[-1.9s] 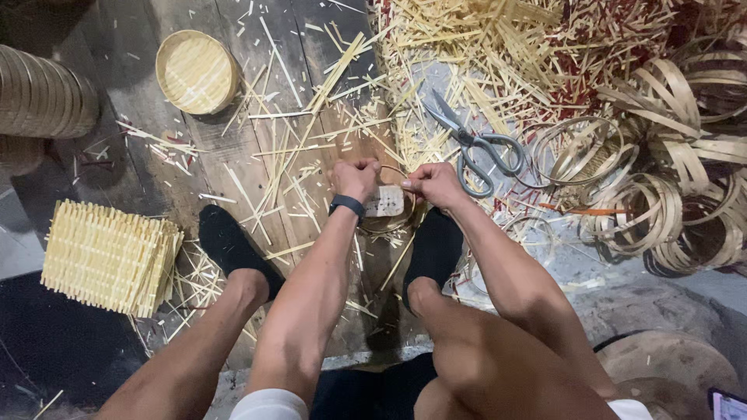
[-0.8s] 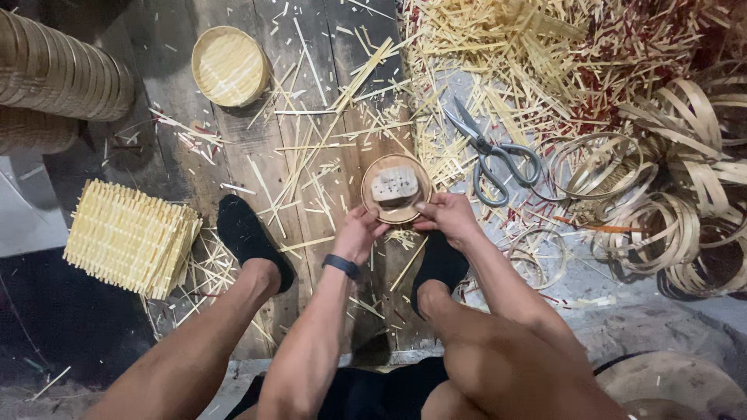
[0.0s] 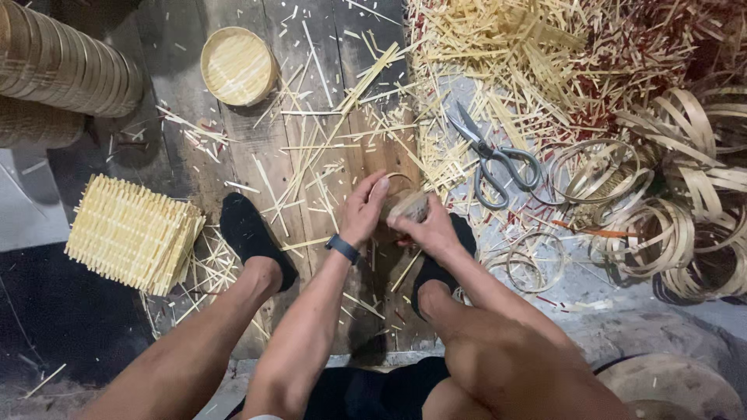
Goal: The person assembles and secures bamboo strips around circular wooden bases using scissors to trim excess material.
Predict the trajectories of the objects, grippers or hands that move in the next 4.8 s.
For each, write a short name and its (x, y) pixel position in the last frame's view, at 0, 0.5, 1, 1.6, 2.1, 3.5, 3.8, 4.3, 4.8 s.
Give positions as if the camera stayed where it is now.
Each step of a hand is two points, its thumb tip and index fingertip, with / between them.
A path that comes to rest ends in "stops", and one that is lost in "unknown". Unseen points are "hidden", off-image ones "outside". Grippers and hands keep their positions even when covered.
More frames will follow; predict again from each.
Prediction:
round wooden mold with block handle: (407, 210) (415, 207) (442, 203) (434, 219) (429, 216) (378, 166) stops
small round bamboo tray: (394, 196) (404, 191) (361, 193) (369, 167) (242, 62) (254, 55) stops
square woven bamboo mat: (128, 232) (128, 232) (128, 232) (128, 232) (128, 232) (117, 217) (110, 219) (153, 199) (170, 194)
left hand: (382, 185)/(383, 174) (389, 178)/(394, 179) (337, 165)/(333, 161) (355, 199)/(370, 187) (251, 100)/(257, 86) (185, 230)/(131, 207) (164, 223)/(155, 225) (184, 211)/(140, 213) (127, 208)/(124, 217)
right hand: (392, 219)/(413, 200) (400, 222)/(420, 198) (460, 213)/(445, 195) (441, 231)/(438, 204) (441, 229)/(433, 203) (417, 207)/(414, 206) (410, 215)/(408, 210) stops

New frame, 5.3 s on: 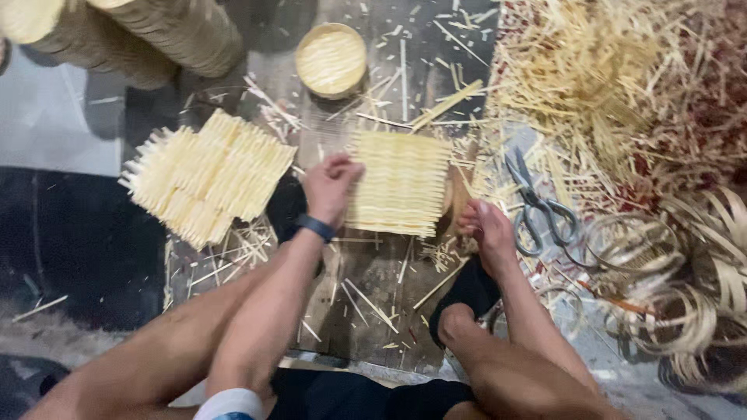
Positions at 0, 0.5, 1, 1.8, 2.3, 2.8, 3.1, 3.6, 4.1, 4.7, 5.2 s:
square woven bamboo mat: (397, 183) (426, 200) (427, 198) (432, 194) (433, 186) stops
thin bamboo strip ring: hidden hidden hidden (640, 258) (640, 255) (658, 272) (657, 273) (629, 271) (560, 236) (578, 208) (464, 317)
left hand: (359, 168)/(350, 158) (392, 196)/(383, 187) (396, 194)/(390, 164) (419, 229)/(436, 199) (432, 211)/(440, 185) (470, 217)/(469, 193) (614, 293)/(613, 267) (588, 270)/(586, 272) (508, 189)/(520, 196) (553, 223)/(570, 211) (456, 167)/(454, 236)
right hand: (484, 206)/(470, 205) (454, 210)/(463, 206) (453, 207)/(464, 204) (594, 238)/(603, 239) (617, 286)/(625, 282) (629, 290)/(635, 287) (630, 306)/(629, 301) (590, 307)/(599, 300) (607, 278)/(624, 260) (556, 260)/(588, 249) (470, 252)/(474, 246)

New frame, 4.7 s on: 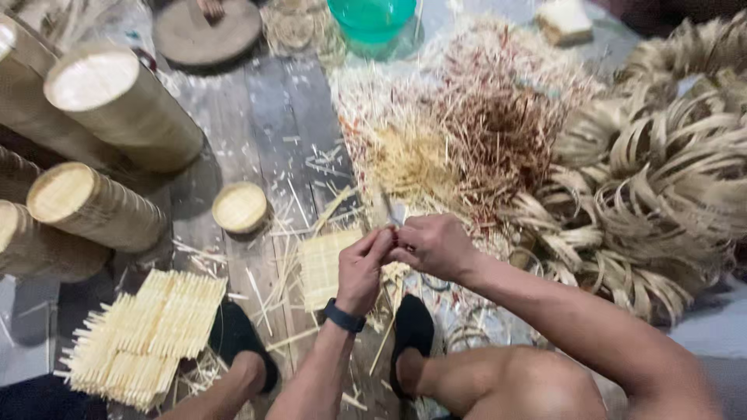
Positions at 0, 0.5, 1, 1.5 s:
thin bamboo strip ring: (385, 222) (348, 302) (356, 308) (321, 251)
left hand: (385, 237)/(395, 230) (308, 219)/(327, 260) (300, 235)/(314, 273) (278, 222)/(293, 228)
right hand: (391, 254)/(401, 240) (336, 262)/(336, 257) (319, 274)/(330, 271) (362, 209)/(348, 222)

